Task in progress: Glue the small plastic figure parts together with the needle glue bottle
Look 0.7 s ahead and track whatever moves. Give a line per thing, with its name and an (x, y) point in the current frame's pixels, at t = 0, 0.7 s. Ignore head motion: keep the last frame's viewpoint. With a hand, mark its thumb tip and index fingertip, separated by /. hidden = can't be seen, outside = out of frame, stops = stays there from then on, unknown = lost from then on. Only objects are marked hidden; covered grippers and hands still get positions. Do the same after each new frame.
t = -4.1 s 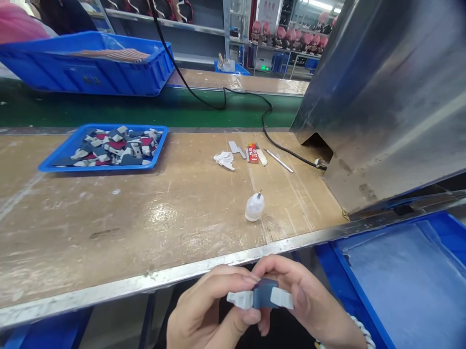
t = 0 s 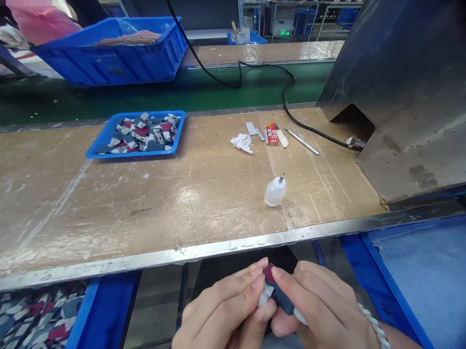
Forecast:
gray, white and maroon figure part: (278, 291) (241, 225)
right hand: (257, 324)/(253, 266) (273, 208)/(283, 184)

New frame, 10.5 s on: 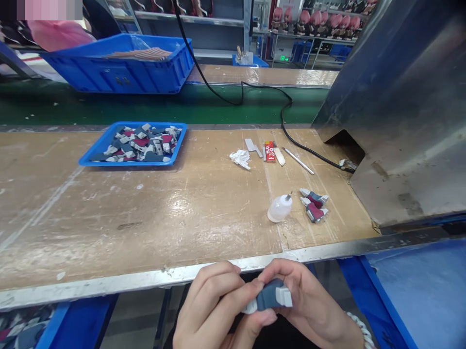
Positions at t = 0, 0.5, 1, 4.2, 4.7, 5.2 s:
translucent needle glue bottle: (280, 207) (280, 207) (280, 206) (297, 223) (295, 222) (293, 221)
gray, white and maroon figure part: (268, 297) (263, 293) (242, 238) (252, 240) (252, 240) (251, 235)
left hand: (264, 300)/(260, 288) (256, 294)/(258, 287) (235, 240)/(238, 234) (247, 248)/(254, 244) (245, 247)/(248, 248) (248, 241)/(252, 243)
right hand: (289, 288)/(263, 285) (279, 291)/(261, 286) (272, 217)/(279, 199) (307, 257)/(303, 237) unknown

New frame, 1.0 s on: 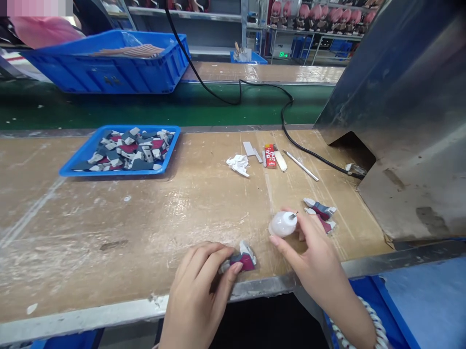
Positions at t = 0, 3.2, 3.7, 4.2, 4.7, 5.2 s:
translucent needle glue bottle: (283, 224) (308, 259) (306, 259) (303, 260) (301, 273) (301, 279)
gray, white and maroon figure part: (240, 260) (252, 264) (253, 263) (251, 257) stops
left hand: (233, 263)/(236, 255) (247, 276)/(254, 268) (244, 272)/(248, 273) (247, 265)/(252, 268) (247, 258)/(252, 272) (244, 259)/(250, 268)
right hand: (274, 234)/(282, 212) (319, 293)/(312, 265) unknown

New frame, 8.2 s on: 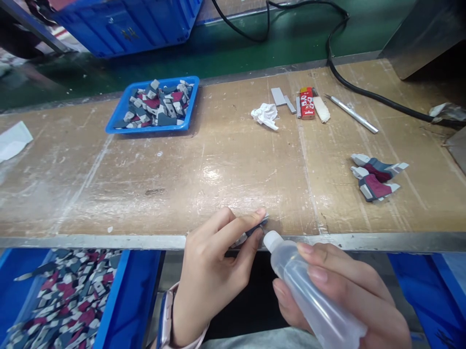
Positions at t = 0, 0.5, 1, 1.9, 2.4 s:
translucent needle glue bottle: hidden (392, 241) (325, 184) (319, 210) (319, 210)
gray, white and maroon figure part: (251, 230) (251, 232) (249, 234) outside outside
left hand: (258, 232)/(267, 215) (254, 233)/(262, 213) (254, 234)/(259, 223) outside outside

